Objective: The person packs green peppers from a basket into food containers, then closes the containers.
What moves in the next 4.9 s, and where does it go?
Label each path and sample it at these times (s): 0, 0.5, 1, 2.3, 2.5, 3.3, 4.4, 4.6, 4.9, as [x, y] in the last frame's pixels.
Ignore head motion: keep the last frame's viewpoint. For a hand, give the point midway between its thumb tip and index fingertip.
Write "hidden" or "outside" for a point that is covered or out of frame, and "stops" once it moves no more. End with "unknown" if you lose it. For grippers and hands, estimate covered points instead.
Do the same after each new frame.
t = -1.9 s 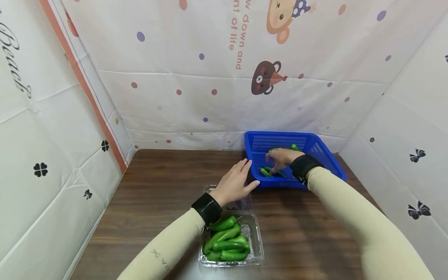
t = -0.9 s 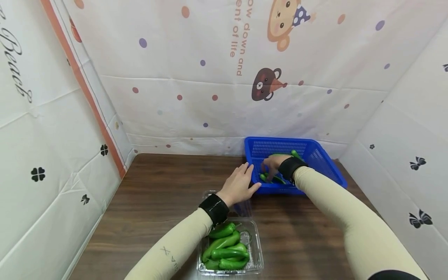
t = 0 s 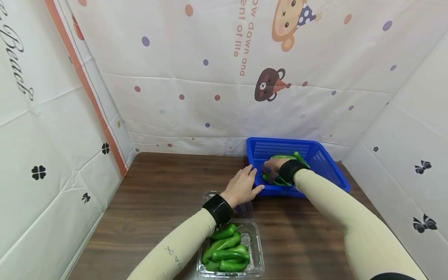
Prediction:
pair of small green peppers: [272, 180] [273, 178] [273, 177] [273, 176] [273, 175] [275, 165] [270, 173] [268, 177] [265, 185]
right hand: [270, 180] [270, 177] [271, 176] [271, 176] [271, 175] [273, 168] [270, 178] [267, 182] [262, 186]

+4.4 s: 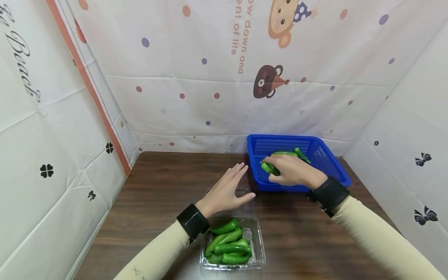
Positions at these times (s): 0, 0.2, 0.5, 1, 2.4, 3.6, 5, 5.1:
pair of small green peppers: [270, 168] [267, 172] [264, 180] [256, 194] [240, 220] [234, 233] stops
right hand: [270, 174] [267, 177] [261, 181] [252, 195] [239, 221] [234, 235] stops

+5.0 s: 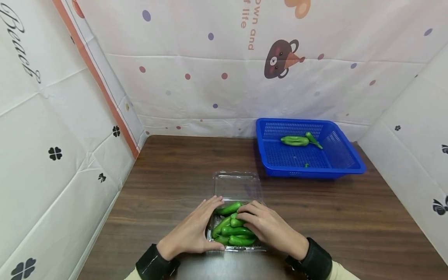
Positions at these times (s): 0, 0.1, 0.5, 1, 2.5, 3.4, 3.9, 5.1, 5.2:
left hand: [225, 227] [225, 227] [225, 227] [227, 218] [266, 172] [269, 163] [270, 161] stops
right hand: [241, 225] [241, 225] [241, 226] [243, 226] [285, 153] [293, 139] [295, 139] stops

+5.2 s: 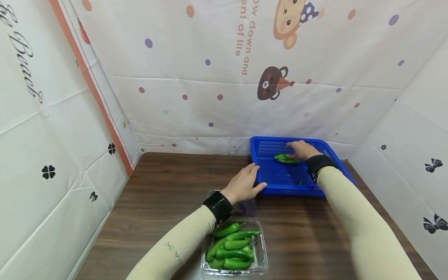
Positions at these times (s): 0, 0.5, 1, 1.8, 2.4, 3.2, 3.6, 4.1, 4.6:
large green pepper: [287, 159] [287, 159] [287, 158] [285, 160] [286, 159] [281, 155] [279, 157] [275, 160] [275, 166]
left hand: [264, 176] [265, 177] [265, 179] [265, 178] [266, 177] [263, 175] [261, 176] [261, 180] [257, 185]
right hand: [289, 153] [291, 155] [290, 159] [290, 161] [290, 160] [284, 157] [282, 159] [279, 163] [279, 169]

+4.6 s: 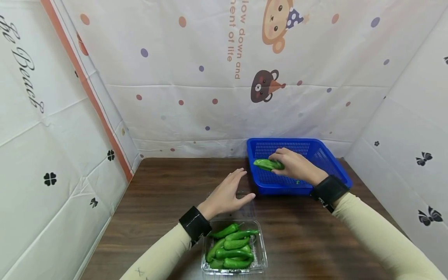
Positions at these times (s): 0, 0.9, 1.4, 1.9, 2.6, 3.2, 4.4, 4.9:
large green pepper: [268, 165] [257, 180] [249, 191] [243, 201] [236, 215] [225, 224] [226, 231] [224, 230]
left hand: [252, 184] [242, 194] [234, 201] [230, 207] [224, 215] [219, 220] [216, 233] [216, 237]
right hand: [274, 169] [261, 185] [253, 196] [247, 206] [240, 219] [228, 227] [224, 235] [222, 234]

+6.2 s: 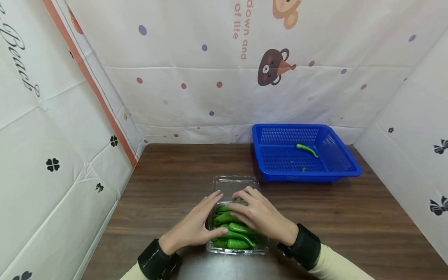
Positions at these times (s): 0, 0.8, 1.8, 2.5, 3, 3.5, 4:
left hand: [227, 213] [252, 180] [266, 166] stops
right hand: [230, 213] [261, 151] [288, 133] [302, 137] [304, 140] [305, 143] [308, 147]

